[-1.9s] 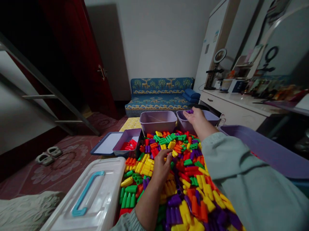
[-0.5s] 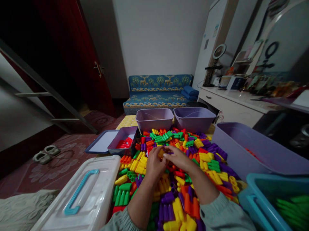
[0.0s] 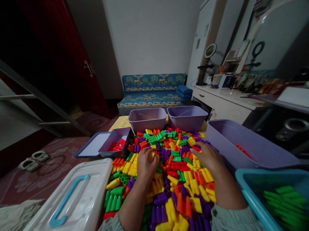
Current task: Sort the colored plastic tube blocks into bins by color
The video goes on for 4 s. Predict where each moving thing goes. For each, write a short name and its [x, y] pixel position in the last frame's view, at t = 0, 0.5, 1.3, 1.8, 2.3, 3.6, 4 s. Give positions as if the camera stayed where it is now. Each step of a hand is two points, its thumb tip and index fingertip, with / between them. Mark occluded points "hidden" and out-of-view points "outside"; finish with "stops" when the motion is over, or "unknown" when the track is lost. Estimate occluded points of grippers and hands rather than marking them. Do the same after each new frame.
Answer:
bunch of green tube blocks: [177, 159] [171, 159] [167, 155] [168, 155] [165, 157] [173, 152] [162, 152]
left hand: [155, 155]/[156, 151] [162, 160]/[161, 151] [161, 156]/[161, 146] [158, 151]/[158, 150] [146, 147]/[145, 145] [166, 160]/[169, 157] [159, 153]/[159, 149]
right hand: [191, 148]/[195, 143] [168, 160]/[166, 149] [168, 147]/[164, 146] [166, 147]/[163, 147] [163, 151]/[161, 149] [169, 153]/[171, 155] [161, 154]/[160, 144]

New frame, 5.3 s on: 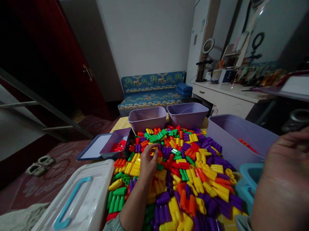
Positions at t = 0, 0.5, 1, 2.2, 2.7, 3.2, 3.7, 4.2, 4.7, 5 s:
bunch of yellow tube blocks: hidden hidden hidden hidden [164, 154] [163, 148] [170, 150] [168, 155] [165, 158] [160, 154]
left hand: [159, 150]/[159, 146] [160, 151]/[161, 147] [158, 150]/[161, 147] [145, 173]/[147, 160] [148, 157]/[147, 156] [148, 145]/[152, 144] [153, 157]/[153, 153] [156, 157]/[155, 156] [158, 157]/[157, 158] [158, 148]/[156, 154]

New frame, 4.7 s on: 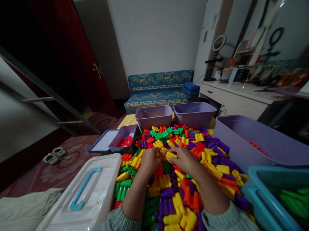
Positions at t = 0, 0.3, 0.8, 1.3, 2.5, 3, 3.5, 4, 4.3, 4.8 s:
bunch of yellow tube blocks: [170, 155] [166, 151] [166, 152] [172, 145] [167, 149] [164, 145] [157, 115] hidden hidden hidden
bunch of yellow tube blocks: hidden hidden hidden hidden hidden hidden hidden [162, 155] [164, 155] [158, 147]
left hand: [164, 154]/[162, 155] [164, 144]/[162, 151] [165, 143]/[165, 153] [157, 138]/[162, 139] [165, 143]/[163, 148] [158, 141]/[161, 143] [150, 123]/[149, 120] [167, 160]/[165, 151] [168, 157]/[165, 151] [160, 145]/[160, 156]
right hand: [170, 158]/[168, 156] [167, 149]/[168, 145] [165, 155]/[163, 144] [171, 142]/[171, 141] [163, 151]/[166, 150] [163, 147]/[164, 144] [160, 118]/[161, 116] [172, 148]/[171, 145] [173, 149]/[172, 146] [171, 153]/[167, 145]

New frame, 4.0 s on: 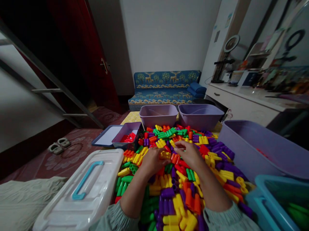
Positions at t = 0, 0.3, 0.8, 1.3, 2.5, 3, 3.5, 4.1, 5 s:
bunch of yellow tube blocks: [165, 155] [166, 155] [161, 146] [157, 147] [166, 147] [169, 147] [170, 149] [168, 147] [171, 149]
left hand: [169, 160]/[167, 151] [171, 158]/[167, 151] [163, 145]/[162, 156] [158, 144]/[158, 142] [167, 148]/[163, 144] [169, 149]/[168, 145] [170, 150]/[168, 148] [168, 148]/[167, 145] [170, 148]/[172, 144]
right hand: [175, 148]/[174, 146] [176, 150]/[175, 147] [174, 154]/[170, 145] [173, 159]/[164, 156] [170, 151]/[169, 144] [169, 151]/[169, 145] [168, 152]/[169, 146] [169, 151]/[169, 143] [169, 154]/[167, 141]

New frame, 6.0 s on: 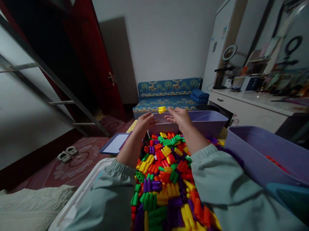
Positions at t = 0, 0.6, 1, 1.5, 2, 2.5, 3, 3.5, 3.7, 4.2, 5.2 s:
bunch of purple tube blocks: hidden hidden hidden hidden hidden hidden hidden [185, 159] [185, 159] [182, 156] [178, 152]
left hand: [156, 114]/[154, 113] [171, 163]/[173, 151] [174, 159]/[170, 152] [174, 157]/[170, 153] [172, 158]/[170, 153] [167, 154]/[168, 145] [157, 156]/[157, 147] [156, 155]/[157, 148] [156, 155]/[158, 148] [167, 149]/[166, 143] [178, 156]/[176, 149]
right hand: [166, 108]/[168, 108] [191, 154]/[190, 150] [192, 164]/[191, 155] [186, 160]/[182, 149] unknown

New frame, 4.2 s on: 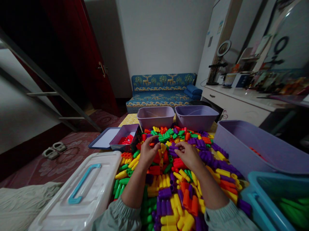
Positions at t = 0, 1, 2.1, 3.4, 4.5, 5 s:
bunch of purple tube blocks: [174, 150] [170, 145] [177, 132] hidden hidden hidden
left hand: [159, 143]/[159, 137] [169, 149]/[168, 143] unknown
right hand: [176, 150]/[175, 148] [172, 145]/[175, 144] [178, 130]/[180, 129] [175, 153]/[171, 147] [176, 153]/[169, 144] [172, 152]/[168, 147]

